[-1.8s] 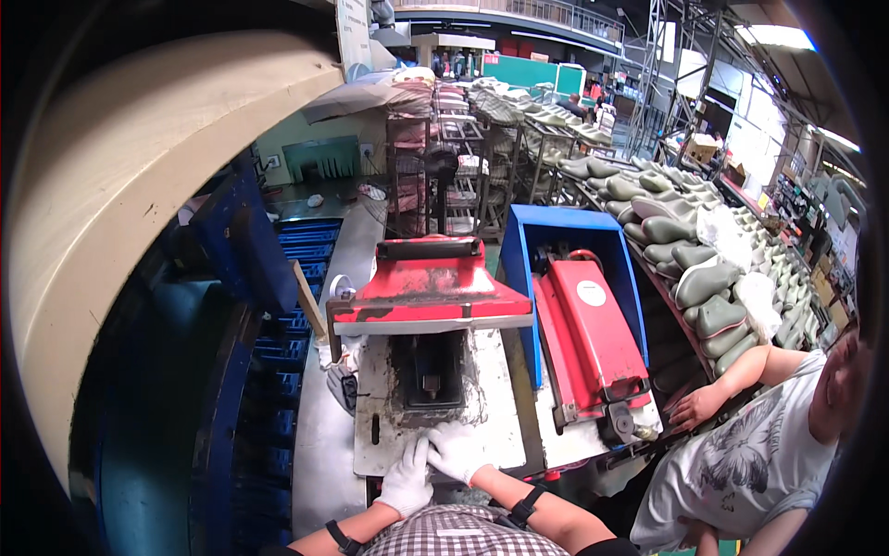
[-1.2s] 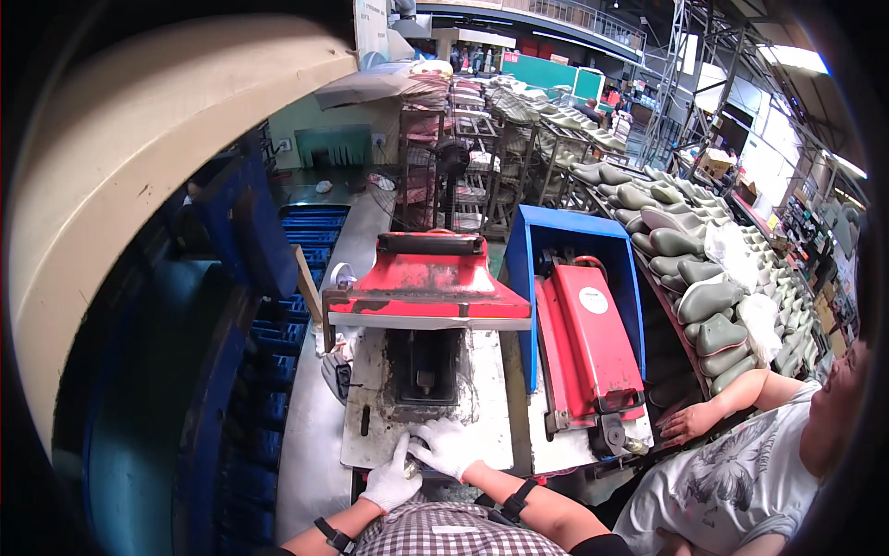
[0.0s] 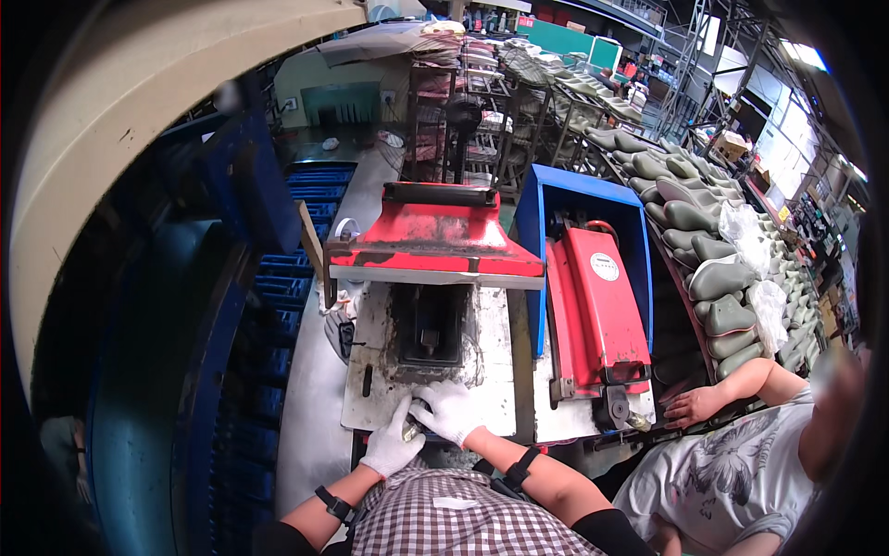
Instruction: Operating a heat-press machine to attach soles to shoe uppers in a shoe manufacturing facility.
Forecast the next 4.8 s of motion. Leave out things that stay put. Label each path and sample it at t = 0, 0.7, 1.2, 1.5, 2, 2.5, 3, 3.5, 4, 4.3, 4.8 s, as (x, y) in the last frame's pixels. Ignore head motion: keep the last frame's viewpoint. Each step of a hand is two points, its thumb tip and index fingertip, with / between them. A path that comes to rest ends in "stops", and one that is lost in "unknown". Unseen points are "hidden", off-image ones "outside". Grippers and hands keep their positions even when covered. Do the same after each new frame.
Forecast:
black shoe with olive last: hidden hidden hidden hidden hidden hidden hidden hidden (217, 498) (235, 506) (368, 355)
left hand: (420, 437)/(405, 394) (422, 434)/(407, 395) (339, 421)/(332, 408) (257, 467)/(247, 474) (284, 483)/(268, 483) (286, 472)/(267, 472) (287, 472)/(275, 474) (228, 491)/(237, 509) (196, 489)/(210, 488) (218, 511)/(227, 502) (345, 393)/(351, 367)
right hand: (414, 407)/(420, 393) (416, 407)/(420, 393) (418, 405)/(425, 392) (419, 406)/(426, 393) (421, 405)/(428, 393) (413, 404)/(424, 399) (415, 404)/(426, 398) (433, 396)/(437, 388) (433, 404)/(439, 390) (423, 410)/(426, 399) (386, 371)/(403, 332)

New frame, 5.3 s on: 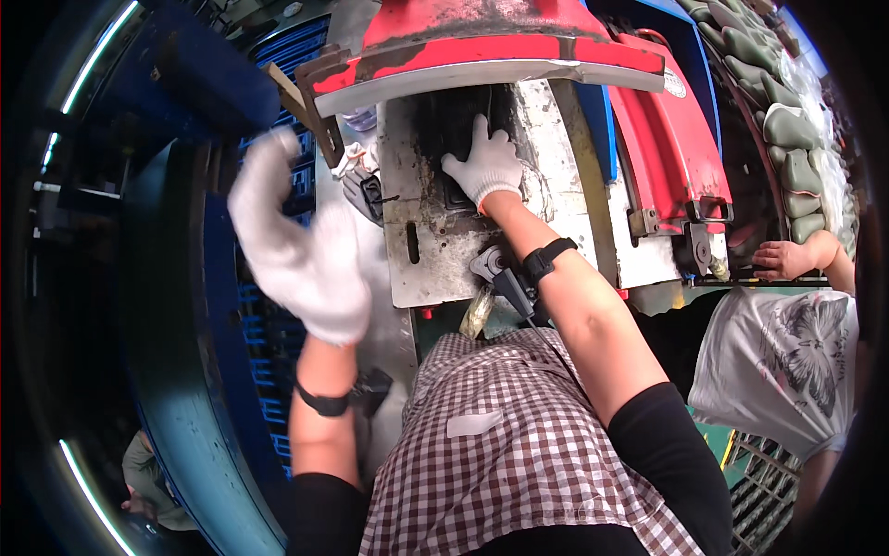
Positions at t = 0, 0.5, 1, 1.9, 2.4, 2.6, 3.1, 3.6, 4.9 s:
red press lid with worn round label: (486, 39) (505, 71) (473, 111) stops
red press lid with white round label: (678, 139) (678, 139) (678, 139) (678, 139) (677, 122) (690, 112) (718, 89) (707, 86) (707, 86)
black shoe with olive last: (458, 146) (469, 161) hidden hidden hidden hidden hidden hidden hidden
black shoe with olive last: hidden hidden hidden hidden hidden hidden hidden (537, 169) (304, 299)
left hand: (356, 179)/(294, 125) (502, 23)/(486, 8) (522, 224)/(510, 212) (644, 219)/(647, 193) (694, 241)/(719, 221) (731, 211)/(748, 189) (753, 144)/(759, 102) (543, 240)/(527, 190) (317, 310)/(294, 320)
right hand: (456, 162)/(492, 121) (534, 293)/(530, 289) (472, 299)/(449, 299) (706, 255)/(707, 257) (691, 287)/(693, 278) (671, 231)/(682, 211) (671, 165)/(685, 150) (603, 214)/(567, 190) (493, 286)/(488, 263)

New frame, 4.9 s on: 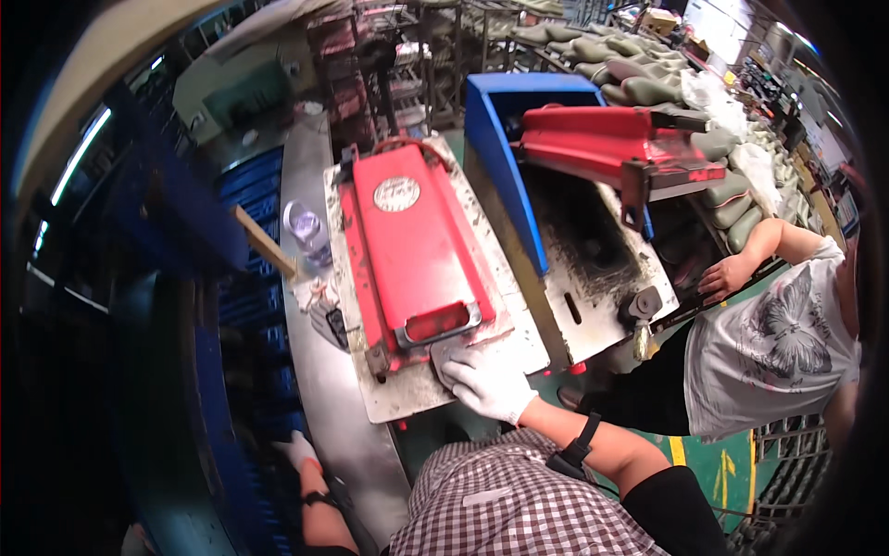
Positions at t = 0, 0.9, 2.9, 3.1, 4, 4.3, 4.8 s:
left hand: (293, 431)/(271, 442) (361, 380)/(352, 372) (362, 383)/(355, 373) (351, 392)/(344, 383) (298, 505)/(301, 527) (291, 527)/(308, 548) (266, 528)/(281, 517)
right hand: (458, 389)/(450, 369) (473, 385)/(479, 365) (471, 382)/(477, 368) (471, 382)/(478, 367) (490, 367)/(495, 354) (499, 368)/(502, 350) (506, 374)/(509, 359)

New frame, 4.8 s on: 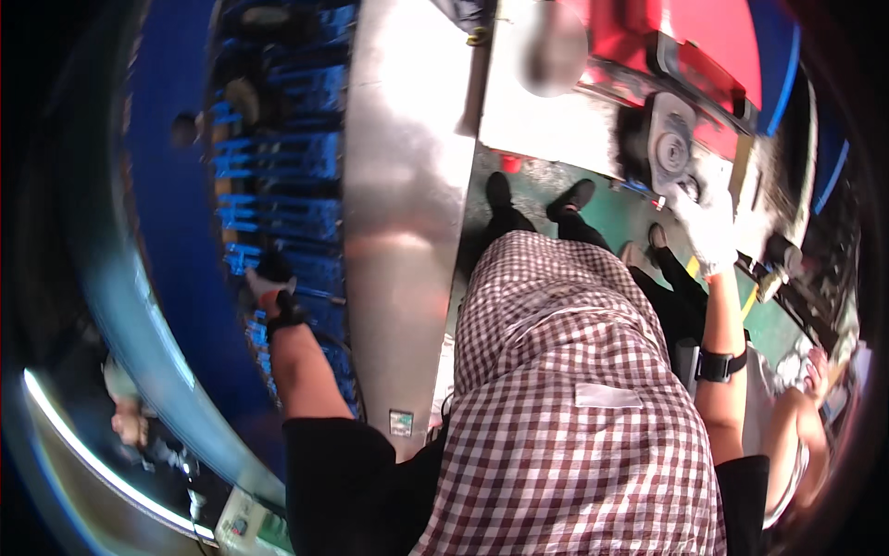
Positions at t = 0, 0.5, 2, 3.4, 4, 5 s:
red press lid with worn round label: (681, 44) (681, 44) (681, 44) outside outside outside
metal press latch with taped handle: (672, 150) (672, 150) (672, 150) (672, 150) (500, 137) (505, 129)
black shoe with olive last: (274, 265) (278, 282) (779, 150) hidden hidden hidden
left hand: (247, 263)/(268, 245) (289, 304)/(286, 272) unknown
right hand: (667, 191)/(677, 177) (658, 183)/(661, 161) (788, 134)/(809, 125) (681, 250)/(670, 247) (498, 177)/(513, 152) (504, 169)/(521, 145)

